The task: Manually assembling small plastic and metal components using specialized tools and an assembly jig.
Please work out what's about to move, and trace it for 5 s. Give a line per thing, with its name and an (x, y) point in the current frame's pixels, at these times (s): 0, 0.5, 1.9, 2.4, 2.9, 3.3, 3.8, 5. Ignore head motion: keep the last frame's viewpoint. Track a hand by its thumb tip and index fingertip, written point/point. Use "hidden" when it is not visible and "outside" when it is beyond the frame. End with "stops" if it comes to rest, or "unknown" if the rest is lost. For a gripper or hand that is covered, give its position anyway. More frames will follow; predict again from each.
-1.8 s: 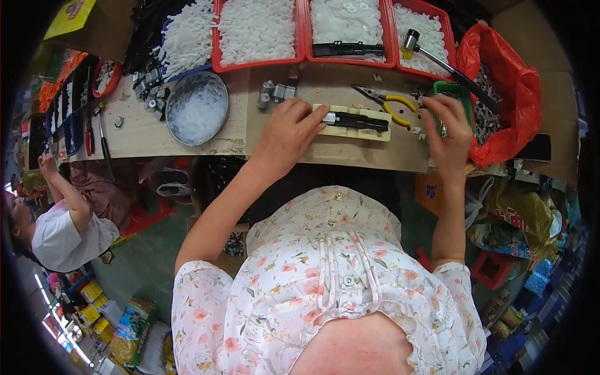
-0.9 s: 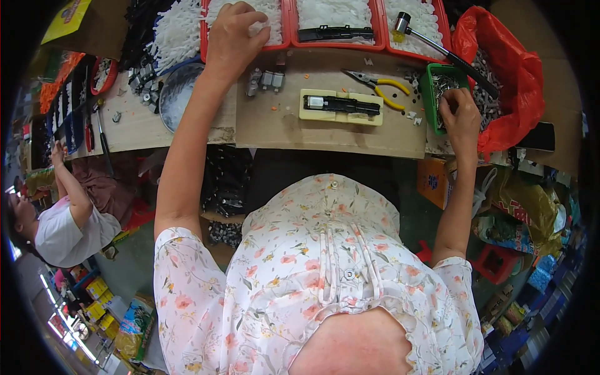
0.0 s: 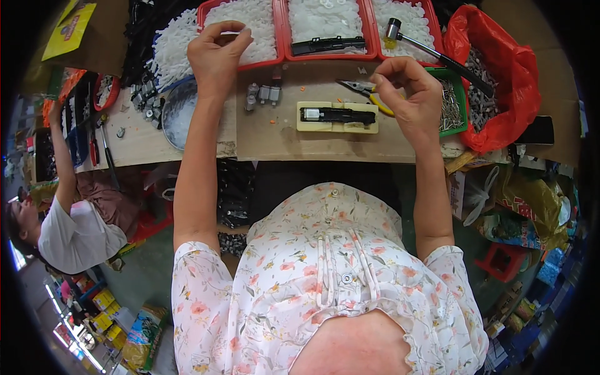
small white plastic gear: (246, 29) (310, 78) (329, 99) (330, 109) (326, 115) (326, 113) hidden hidden
thin metal pin: (374, 83) (317, 78) (331, 101) (331, 112) (328, 117) hidden hidden hidden
left hand: (247, 32)/(243, 26) (296, 70)/(306, 66) (321, 104)/(322, 99) (330, 122)/(325, 103) (319, 134)/(324, 119) (316, 136)/(325, 118) (317, 130)/(321, 120) (339, 67)/(344, 62)
right hand: (378, 77)/(379, 71) (322, 78)/(324, 71) (337, 105)/(340, 97) (338, 115)/(339, 109) (337, 114)/(335, 108) (338, 114)/(339, 106) (450, 105)/(452, 100) (357, 85)/(362, 84)

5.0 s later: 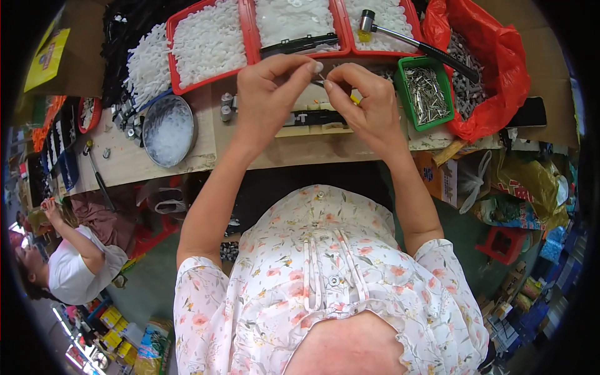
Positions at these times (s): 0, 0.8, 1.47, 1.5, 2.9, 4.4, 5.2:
small white plastic gear: (318, 67) (319, 84) (313, 97) (312, 97) hidden hidden hidden
thin metal pin: (322, 78) (321, 85) (316, 94) (315, 94) hidden hidden hidden
left hand: (309, 67)/(314, 62) (311, 88)/(313, 76) (307, 100)/(310, 98) (306, 99)/(310, 97) (307, 140)/(307, 125) (393, 43)/(392, 45) (360, 73)/(366, 80)
right hand: (329, 84)/(334, 82) (325, 91)/(330, 90) (324, 101)/(329, 95) (324, 102)/(330, 95) (402, 89)/(401, 82) (427, 83)/(428, 74) (387, 88)/(389, 75)

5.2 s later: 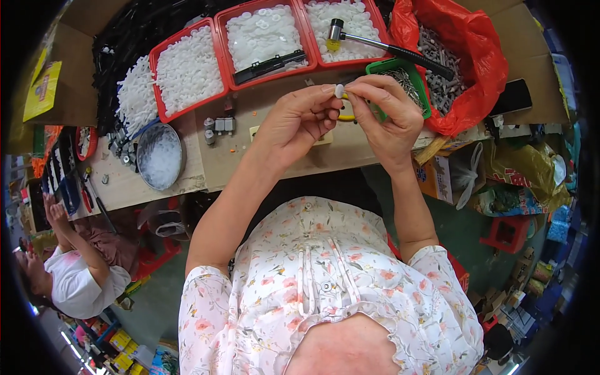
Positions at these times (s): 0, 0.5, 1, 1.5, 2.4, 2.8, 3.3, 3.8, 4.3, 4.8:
small white plastic gear: (339, 91) (331, 103) (314, 120) (288, 132) stops
thin metal pin: (344, 93) (333, 101) (315, 120) (289, 131) hidden hidden hidden hidden hidden hidden
white plastic rod piece: hidden hidden hidden hidden hidden hidden hidden hidden (148, 79) (169, 153)
left hand: (325, 86)/(333, 92) (318, 95)/(325, 99) (320, 132)/(316, 114) (281, 153)/(276, 134) (288, 160)/(291, 139) (284, 160)/(287, 138) (217, 121)/(213, 109) (160, 78)/(160, 69) (146, 92)/(143, 86) (169, 159)/(167, 154)
right hand: (352, 97)/(351, 84) (346, 101)/(340, 89) (326, 124)/(321, 116) (302, 131)/(298, 126) (307, 143)/(294, 133) (447, 97)/(447, 86) (450, 84)/(455, 79) (449, 80)/(456, 71) (465, 77)/(464, 71) (475, 70)/(474, 61)

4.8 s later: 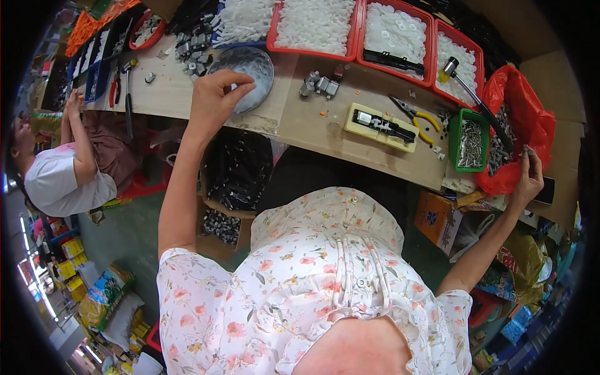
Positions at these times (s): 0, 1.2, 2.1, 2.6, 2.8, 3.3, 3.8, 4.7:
white plastic rod piece: (251, 82) (377, 124) (385, 132) (380, 126) (382, 126) hidden hidden hidden
small grey plastic piece: (526, 150) (386, 130) (399, 141) (395, 132) (397, 132) (397, 132) (395, 134) (400, 137)
left hand: (248, 87)/(248, 81) (366, 121)/(369, 112) (375, 134)/(386, 121) (371, 131)/(376, 114) (374, 132)/(378, 117) (388, 133)/(388, 126) (380, 135)/(388, 128) (374, 142)/(389, 129)
right hand: (527, 155)/(528, 147) (393, 139)/(389, 130) (400, 158)/(404, 140) (409, 147)/(413, 132) (409, 148)/(411, 134) (404, 146)/(406, 129) (399, 145)/(404, 130) (479, 44)/(468, 21)

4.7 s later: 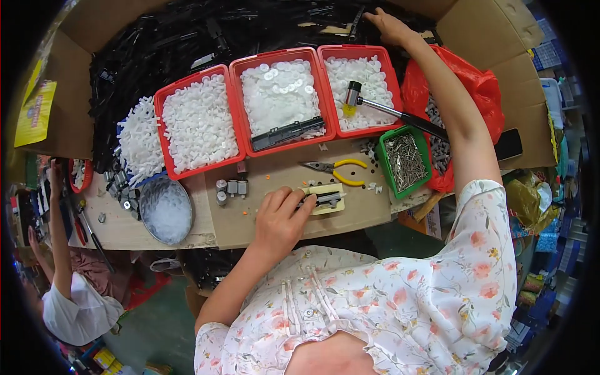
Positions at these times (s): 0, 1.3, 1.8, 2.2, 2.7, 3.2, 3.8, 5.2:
mallet with yellow tip and black handle: (398, 113) (398, 113) (398, 113) (398, 113) (398, 113) (403, 110) (385, 201) (351, 218)
black plastic housing cover: (357, 22) (302, 239) (320, 213) (301, 206) (310, 204) stops
left hand: (303, 214)/(311, 198) (296, 202)/(309, 184) (263, 186)/(278, 175) (256, 202)/(255, 191) (296, 207)/(297, 196) (297, 209)/(305, 195) (302, 206)/(302, 196) (288, 218)/(290, 200)
right hand: (382, 32)/(362, 13) (320, 239)/(295, 228) (339, 208)/(336, 193) (321, 202)/(319, 187) (319, 200)/(319, 185) (388, 103)/(389, 93) (376, 207)/(378, 190) (348, 213)/(341, 196)

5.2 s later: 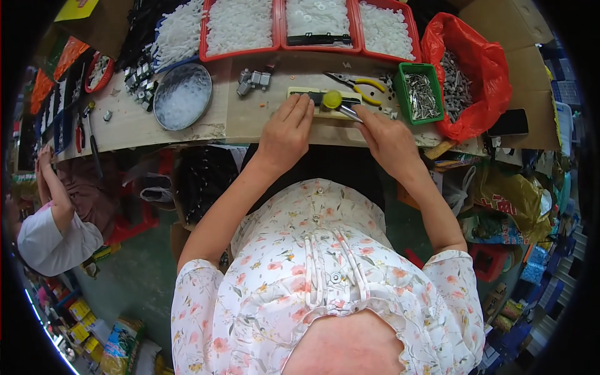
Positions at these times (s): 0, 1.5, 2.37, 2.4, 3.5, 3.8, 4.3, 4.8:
mallet with yellow tip and black handle: (368, 125) (425, 59) (420, 52) stops
yellow-handled pliers: (356, 85) (356, 85) (368, 82) (370, 81) (364, 101) (364, 108) (357, 133) (343, 118)
black plastic housing with motor: hidden (344, 98) (305, 85) (306, 85) (316, 100) (314, 104) (304, 152) (296, 120)
black plastic housing cover: (322, 98) (343, 96) (308, 85) (309, 85) (314, 102) (312, 105) (298, 156) (293, 123)
left hand: (303, 123)/(310, 103) (334, 109)/(333, 92) (338, 77)/(318, 97) (338, 79)/(317, 98) (335, 107)/(329, 96) (332, 108)/(329, 97) (306, 130)/(323, 159) (312, 133)/(313, 112)
right hand: (364, 127)/(360, 109) (410, 50)/(412, 41) (378, 95)/(374, 85) (380, 95)/(376, 86) (379, 120)/(368, 105) (373, 123)/(369, 113) (368, 140)/(366, 134) (362, 136)/(351, 120)

